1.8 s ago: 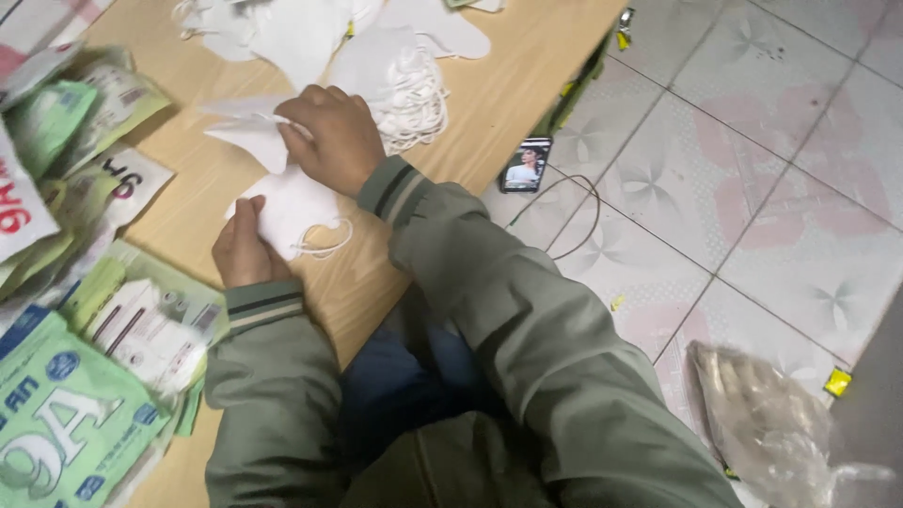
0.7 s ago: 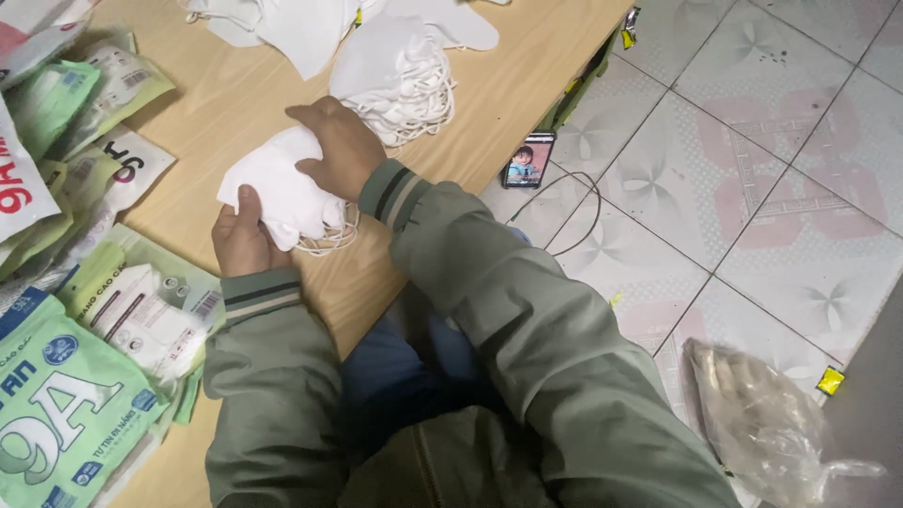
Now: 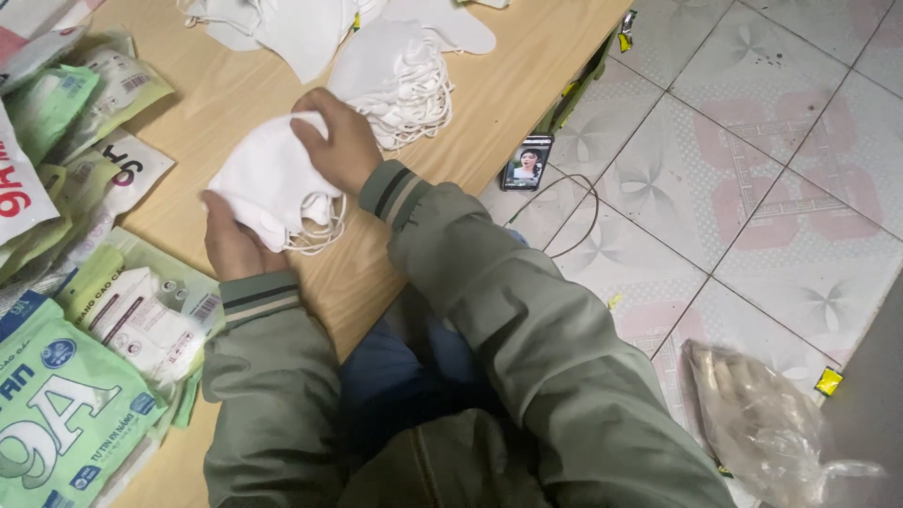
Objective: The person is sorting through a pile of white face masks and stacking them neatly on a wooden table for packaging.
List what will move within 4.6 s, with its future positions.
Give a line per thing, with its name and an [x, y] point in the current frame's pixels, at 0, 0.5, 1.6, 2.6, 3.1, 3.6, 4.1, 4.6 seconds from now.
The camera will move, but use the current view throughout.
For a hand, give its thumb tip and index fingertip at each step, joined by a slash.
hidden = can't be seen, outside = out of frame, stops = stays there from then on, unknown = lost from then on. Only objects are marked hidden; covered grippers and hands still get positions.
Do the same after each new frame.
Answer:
stack of white face masks: [275, 179] [292, 193] [278, 189] [298, 192] [293, 192] [298, 191] [284, 184] [306, 189]
white face mask: [378, 63] [379, 61] [271, 175] hidden hidden hidden hidden hidden
white face mask: hidden hidden [382, 69] [338, 82] [290, 182] hidden hidden hidden
white face mask: hidden hidden hidden hidden [387, 68] [372, 72] [277, 174] hidden
left hand: [210, 193]/[237, 174] [266, 202]/[263, 185] [249, 202]/[255, 202] [261, 191]/[266, 182] [261, 198]/[238, 180] [263, 199]/[258, 180] [248, 192]/[259, 192] [269, 203]/[248, 170]
right hand: [296, 117]/[297, 113] [382, 110]/[346, 82] [273, 202]/[272, 184] [336, 108]/[335, 120] [317, 150]/[312, 133] [357, 107]/[352, 100] [275, 216]/[270, 202] [393, 132]/[380, 101]

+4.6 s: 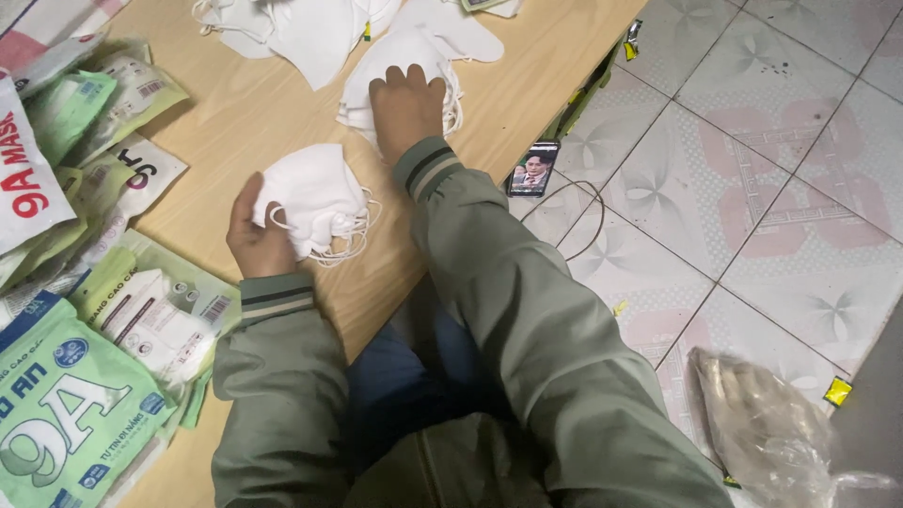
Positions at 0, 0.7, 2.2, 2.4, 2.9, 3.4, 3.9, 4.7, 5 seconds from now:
white face mask: [395, 68] [353, 80] hidden hidden hidden hidden hidden hidden hidden
white face mask: hidden hidden [397, 76] [397, 76] [396, 67] [308, 137] [304, 170] hidden hidden
white face mask: hidden hidden hidden hidden hidden [397, 72] [397, 72] [298, 163] [300, 173]
left hand: [274, 209]/[254, 177] [269, 198]/[280, 190] [249, 180]/[278, 189] [264, 197]/[277, 197] [253, 190]/[255, 179] [263, 182]/[269, 175] [267, 203]/[263, 196] [260, 187]/[280, 193] [268, 196]/[271, 189]
right hand: [397, 140]/[385, 110] [344, 107]/[355, 117] [302, 180]/[303, 187] [279, 201]/[284, 194] [405, 117]/[390, 102] [303, 160]/[310, 166] [360, 135]/[349, 120] [282, 201]/[275, 192] [362, 116]/[353, 111]

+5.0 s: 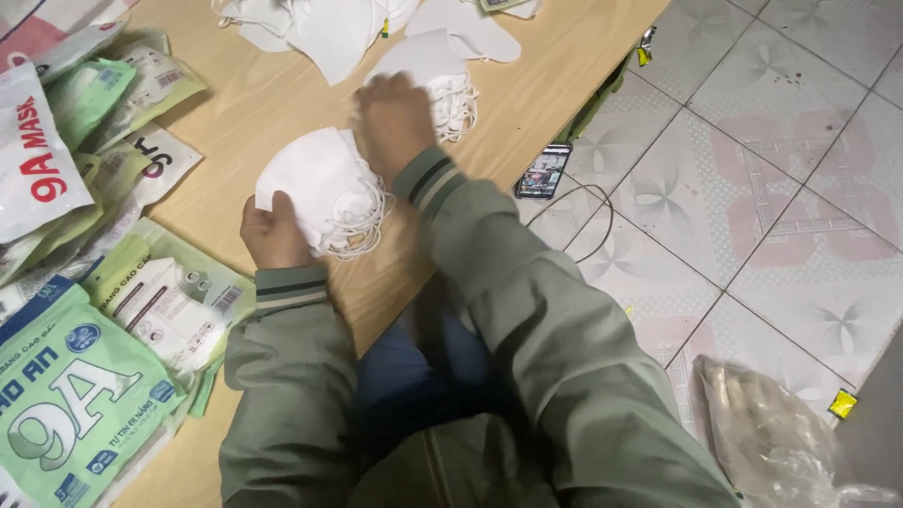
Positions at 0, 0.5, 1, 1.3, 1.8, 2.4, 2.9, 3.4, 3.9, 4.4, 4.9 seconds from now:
white face mask: [416, 65] [412, 64] [415, 64] [417, 60] [296, 139] [304, 177] hidden hidden hidden hidden hidden
white face mask: hidden hidden hidden hidden [412, 83] [410, 72] [383, 80] [296, 167] hidden hidden hidden
white face mask: hidden hidden hidden hidden hidden hidden hidden [400, 89] [406, 77] [294, 185] [310, 177]
left hand: [279, 196]/[282, 189] [284, 202]/[283, 183] [286, 203]/[287, 184] [286, 202]/[287, 185] [249, 180]/[288, 182] [285, 193]/[244, 177] [289, 195]/[290, 183] [273, 189]/[285, 194] [288, 200]/[256, 174] [242, 182]/[280, 191] [285, 198]/[248, 172]
right hand: [375, 120]/[367, 114] [428, 104]/[414, 97] [412, 90]/[407, 84] [426, 107]/[408, 95] [314, 150]/[303, 139] [407, 128]/[389, 107] [388, 115]/[383, 112] [288, 220]/[289, 214] [398, 129]/[384, 125] [303, 179]/[296, 183] [420, 107]/[402, 97]

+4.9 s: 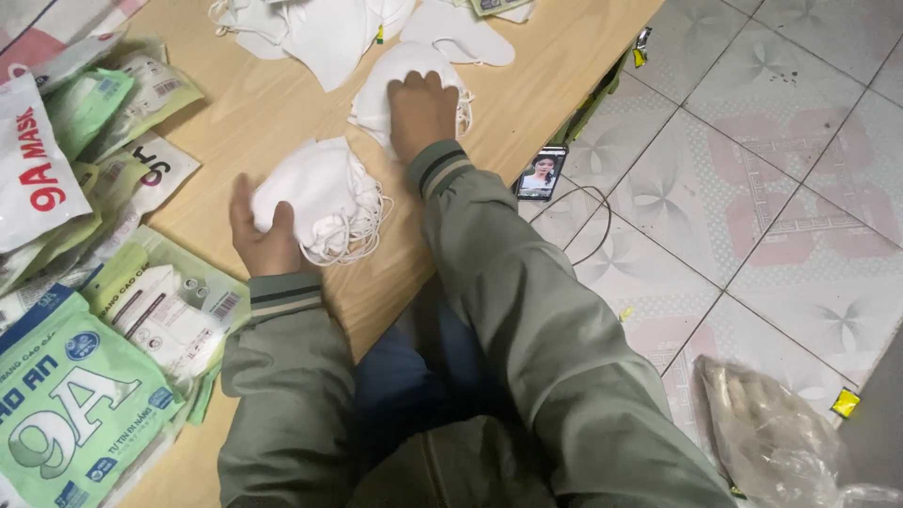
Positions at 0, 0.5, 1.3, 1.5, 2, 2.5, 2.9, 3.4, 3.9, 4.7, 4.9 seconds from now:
stack of white face masks: [317, 196] [318, 202] [318, 195] [319, 195] [315, 185] [321, 192] [320, 193] [317, 183] [333, 187] stops
white face mask: [401, 78] [306, 112] [312, 182] hidden hidden hidden hidden hidden hidden hidden hidden
white face mask: hidden [415, 85] [403, 79] [396, 74] [306, 171] [306, 171] hidden hidden hidden hidden hidden
white face mask: hidden hidden hidden hidden [408, 95] [404, 88] [392, 73] [310, 164] hidden hidden hidden
white face mask: hidden hidden hidden hidden hidden hidden hidden [400, 96] [400, 87] [360, 95] [352, 104]
left hand: [282, 204]/[246, 179] [256, 187]/[281, 187] [281, 201]/[257, 193] [283, 203]/[278, 188] [261, 188]/[282, 192] [268, 195]/[266, 189] [278, 205]/[252, 181] [269, 190]/[285, 185] [296, 198]/[285, 180] [286, 186]/[295, 185] [268, 184]/[296, 186]
right hand: [416, 113]/[398, 103] [332, 120]/[325, 124] [407, 122]/[394, 117] [386, 95]/[390, 105] [294, 208]/[305, 210] [417, 123]/[405, 118] [394, 92]/[389, 94] [305, 192]/[304, 188] [396, 117]/[403, 104] [370, 62]/[374, 61] [354, 72]/[357, 67]

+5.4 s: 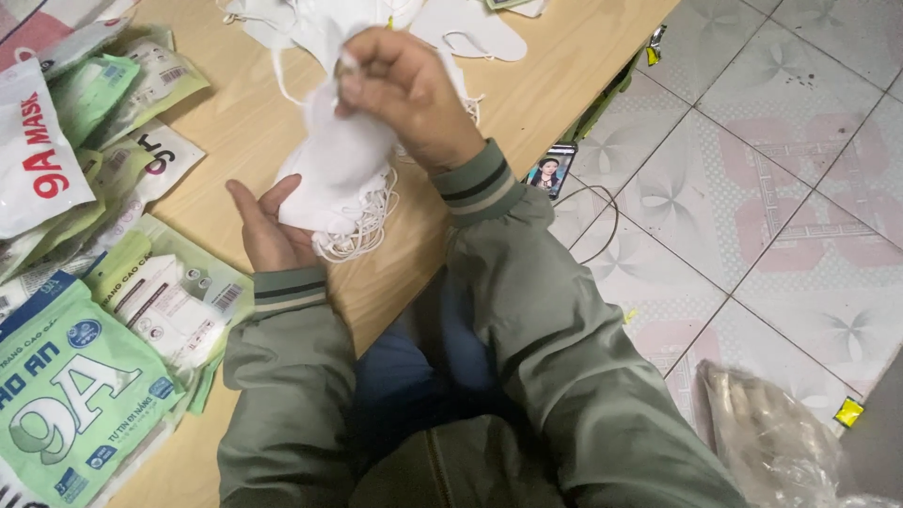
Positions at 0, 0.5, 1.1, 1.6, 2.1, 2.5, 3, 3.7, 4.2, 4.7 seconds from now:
stack of white face masks: [334, 198] [332, 176] [331, 186] [330, 189] [345, 185] [327, 200] [332, 186] [313, 200] [331, 183] [334, 185]
white face mask: [343, 141] [319, 156] [331, 168] [341, 208] [342, 180] hidden hidden hidden hidden hidden
white face mask: hidden [413, 90] [413, 90] [413, 90] [422, 85] [320, 150] [321, 180] hidden hidden hidden
white face mask: hidden hidden hidden hidden hidden [422, 94] [417, 82] [310, 144] [322, 173] hidden
white face mask: hidden hidden hidden hidden hidden hidden hidden [420, 95] [418, 79] [398, 73]
left hand: [231, 183]/[297, 179] [270, 183]/[293, 187] [292, 191]/[280, 178] [303, 187]/[299, 181] [305, 189]/[294, 175] [268, 177]/[298, 176] [289, 182]/[287, 171] [267, 183]/[265, 169] [291, 194]/[227, 170] [298, 191]/[296, 174]
right hand: [344, 86]/[344, 72] [292, 229]/[295, 210] [366, 158]/[369, 134] [345, 152]/[346, 147] [434, 125]/[424, 116] [340, 165]/[345, 170] [395, 130]/[406, 119] [322, 166]/[318, 160] [412, 125]/[397, 118] [403, 82]/[402, 86]

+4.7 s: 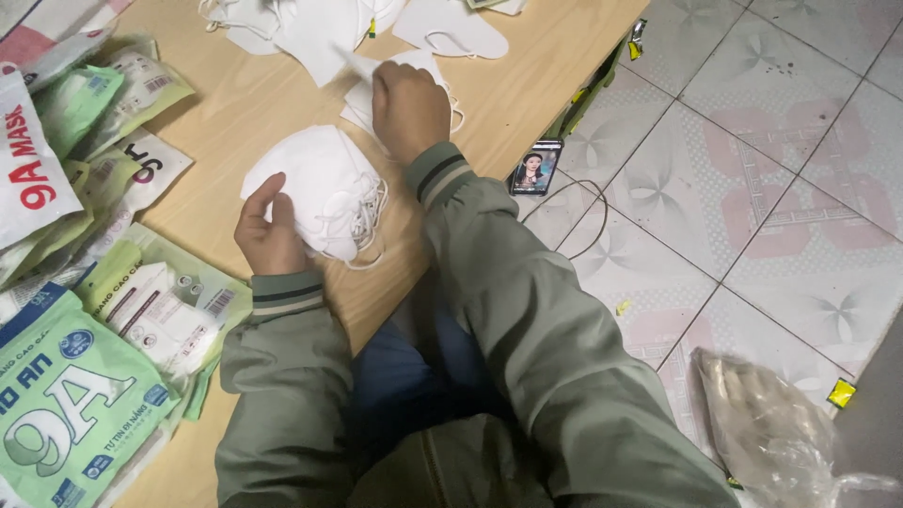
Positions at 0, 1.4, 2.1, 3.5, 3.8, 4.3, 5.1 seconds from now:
stack of white face masks: [316, 188] [307, 201] [320, 189] [316, 188] [303, 204] [314, 187] [312, 207]
white face mask: hidden [294, 143] [315, 177] hidden hidden hidden hidden
white face mask: hidden hidden hidden [378, 76] [286, 150] [303, 176] hidden
white face mask: hidden hidden hidden hidden [399, 94] [390, 85] [282, 159]
left hand: [280, 195]/[278, 178] [241, 183]/[279, 177] [275, 200]/[273, 175] [274, 186]/[272, 175] [230, 186]/[269, 163] [271, 185]/[272, 171] [241, 184]/[287, 172]
right hand: [381, 83]/[380, 87] [305, 152]/[310, 150] [409, 120]/[399, 121] [375, 96]/[375, 101] [304, 158]/[311, 169] [387, 121]/[386, 111] [302, 166]/[291, 153]

